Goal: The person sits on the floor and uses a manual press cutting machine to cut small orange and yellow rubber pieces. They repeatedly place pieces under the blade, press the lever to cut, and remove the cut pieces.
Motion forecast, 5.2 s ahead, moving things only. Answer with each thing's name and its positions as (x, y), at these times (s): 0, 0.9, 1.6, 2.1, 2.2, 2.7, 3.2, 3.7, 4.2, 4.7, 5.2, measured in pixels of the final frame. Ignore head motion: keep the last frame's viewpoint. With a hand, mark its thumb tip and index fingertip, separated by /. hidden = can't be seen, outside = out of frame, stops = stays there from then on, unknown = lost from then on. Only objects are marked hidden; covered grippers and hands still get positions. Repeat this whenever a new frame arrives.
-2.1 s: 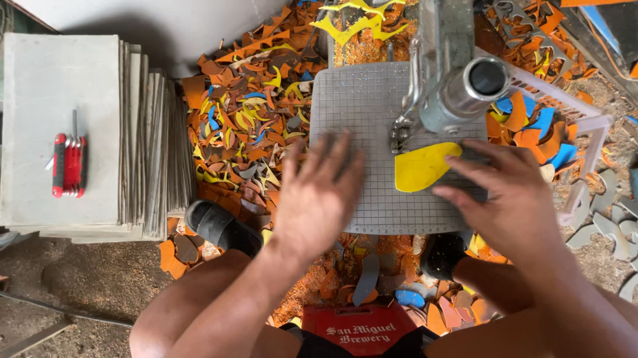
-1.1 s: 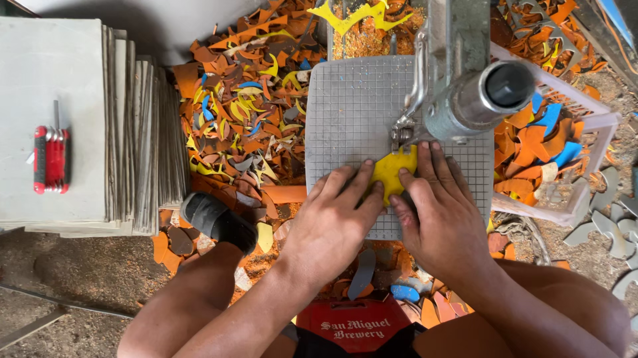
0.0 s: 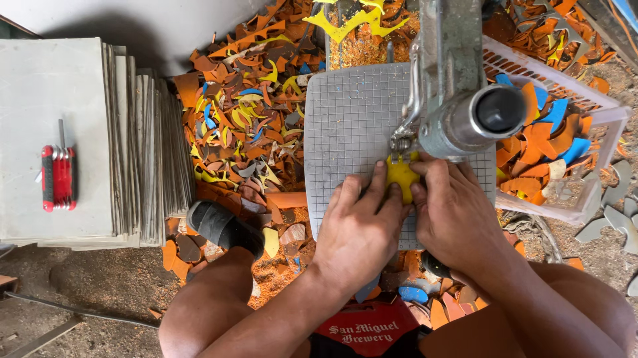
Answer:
yellow rubber piece: (401, 175) (408, 177) (404, 163) (400, 146) (399, 143) (392, 121) (387, 113) (396, 94) (549, 145) (554, 167) (554, 167)
left hand: (403, 211)/(397, 189) (421, 216)/(408, 172) (393, 211)/(388, 159) (395, 197)/(387, 149) (396, 195)/(386, 147) (386, 178)/(383, 139) (377, 167)/(378, 130) (368, 155)/(383, 117) (337, 171)/(310, 125) (336, 177)/(306, 126) (336, 177)/(307, 129)
right hand: (420, 189)/(421, 168) (428, 189)/(420, 164) (408, 195)/(416, 173) (415, 180)/(419, 161) (417, 176)/(420, 159) (424, 161)/(426, 149) (433, 156)/(432, 131) (445, 136)/(447, 120) (480, 178)/(488, 176) (314, 245)/(322, 241) (582, 169)/(588, 156)

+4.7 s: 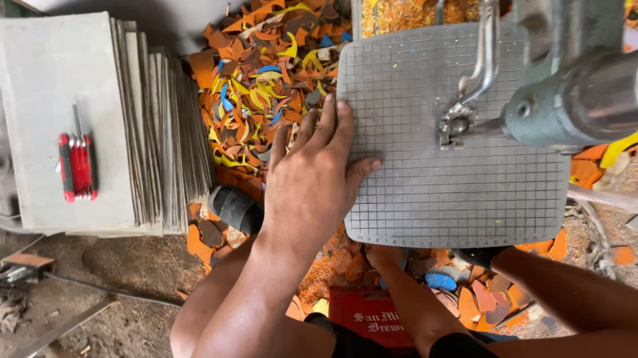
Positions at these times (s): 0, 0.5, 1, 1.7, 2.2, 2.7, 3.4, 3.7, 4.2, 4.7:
brown rubber piece: hidden hidden (461, 197) (448, 176) (446, 177) (450, 174) (465, 166) (463, 162) (455, 148) (450, 128)
left hand: (375, 166)/(341, 106) (375, 166)/(342, 110) (442, 252)/(434, 207) (430, 226)/(424, 182) (427, 219)/(425, 178) (449, 212)/(435, 172) (467, 196)/(446, 157) (464, 213)/(451, 158) (451, 211)/(435, 130) (453, 200)/(433, 123)
right hand: (341, 235)/(349, 230) outside (487, 191)/(495, 166) (454, 192)/(464, 168) (455, 185)/(459, 163) (466, 167)/(475, 155) (484, 154)/(474, 133) (472, 184)/(483, 151) (455, 184)/(473, 158) (468, 167)/(478, 142)

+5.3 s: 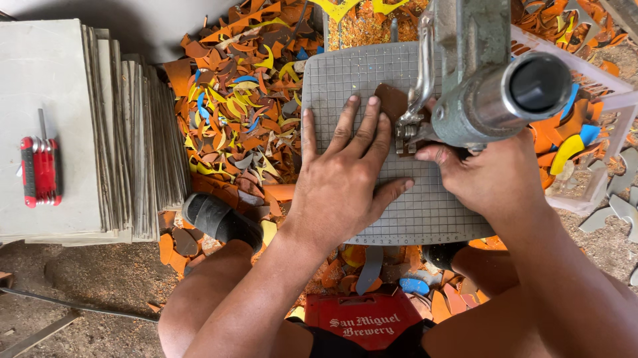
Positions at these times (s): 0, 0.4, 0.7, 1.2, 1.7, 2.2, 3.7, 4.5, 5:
brown rubber piece: (395, 107) (390, 100) (392, 77) hidden hidden hidden hidden hidden hidden
orange rubber piece with blackened face: hidden hidden hidden hidden hidden hidden (440, 206) (409, 188) (408, 179)
left hand: (409, 186)/(384, 118) (411, 178)/(379, 113) (414, 171)/(379, 105) (296, 76)/(242, 18) (349, 166)/(306, 97) (346, 164)/(303, 96) (345, 174)/(313, 122) (386, 233)/(381, 198) (379, 216)/(376, 185)
right hand: (418, 153)/(431, 112) (436, 136)/(435, 105) (436, 123)/(432, 97) (542, 115)/(543, 93) (368, 227)/(367, 217) (297, 231)/(300, 222) (467, 211)/(470, 169) (424, 223)/(420, 192) (431, 204)/(417, 179)

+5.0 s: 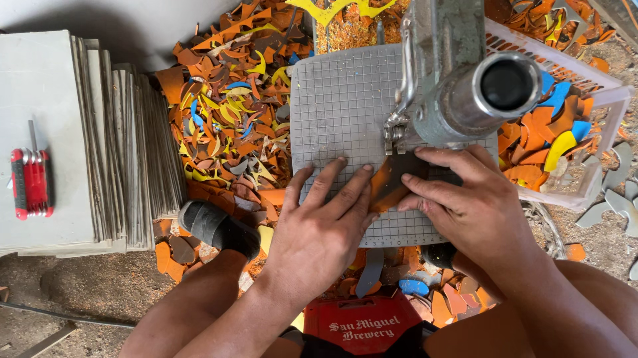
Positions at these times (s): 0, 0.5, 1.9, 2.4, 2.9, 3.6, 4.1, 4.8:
orange rubber piece with blackened face: (397, 180) (393, 175) (401, 159) (399, 153) (396, 145) (384, 115) (372, 105) hidden
left hand: (369, 218)/(365, 187) (366, 212)/(366, 183) (399, 185)/(384, 162) (411, 185)/(386, 153) (394, 213)/(380, 146) (402, 196)/(378, 134) (404, 187)/(372, 136) (325, 128)/(288, 84)
right hand: (422, 204)/(406, 179) (416, 198)/(405, 172) (423, 139)/(419, 119) (427, 133)/(428, 112) (399, 185)/(414, 169) (416, 163)/(414, 147) (429, 148)/(420, 132) (536, 144)/(539, 115)

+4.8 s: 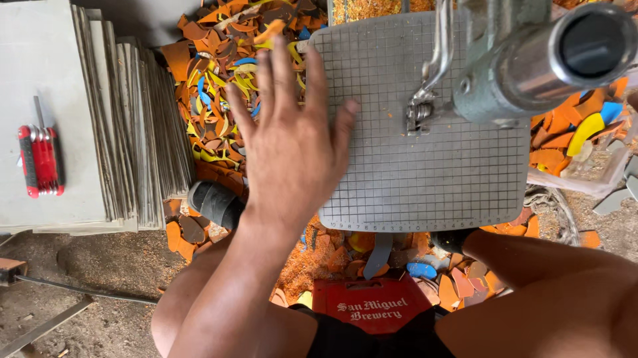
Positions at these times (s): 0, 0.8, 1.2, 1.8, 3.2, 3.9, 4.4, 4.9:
orange rubber piece: hidden hidden (596, 110) (416, 184) (439, 143) (437, 138) (435, 132) (438, 119)
left hand: (345, 105)/(306, 56) (367, 138)/(340, 79) (366, 143)/(352, 103) (402, 242)/(396, 202) (392, 166)/(403, 154) (394, 155)/(403, 149) (399, 146)/(399, 139) (400, 135)/(399, 133)
right hand: (570, 125)/(576, 94) (369, 197)/(361, 183) (580, 143)/(573, 114) (433, 229)/(430, 200) (452, 174)/(453, 145) (452, 161)/(451, 135) (453, 149)/(452, 127) (454, 137)/(457, 119)

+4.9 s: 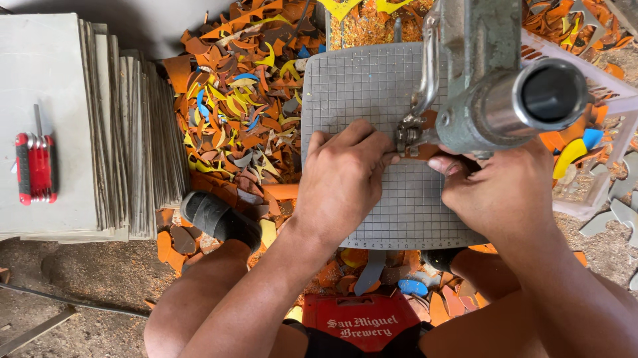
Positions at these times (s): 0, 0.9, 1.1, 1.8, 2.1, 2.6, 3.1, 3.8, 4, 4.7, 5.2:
orange rubber piece: (426, 142) (431, 173) (427, 176) (407, 177) (406, 174) (409, 162) (409, 147) (408, 140) (405, 137) (395, 110) (386, 104)
left hand: (390, 156)/(389, 154) (385, 137)/(383, 133) (379, 142)/(380, 138) (388, 216)/(378, 184) (391, 212)/(381, 180) (405, 203)/(390, 175) (419, 190)/(398, 170) (402, 216)/(385, 153) (401, 205)/(393, 147) (400, 184)/(389, 136) (402, 180)/(383, 132)
right hand: (441, 160)/(444, 144) (467, 187)/(445, 173) (454, 190)/(439, 177) (433, 195)/(425, 180) (431, 186)/(427, 170) (439, 169)/(431, 152) (442, 145)/(443, 128) (420, 191)/(433, 154) (409, 189)/(426, 161) (423, 171)/(434, 116) (438, 149)/(430, 134)

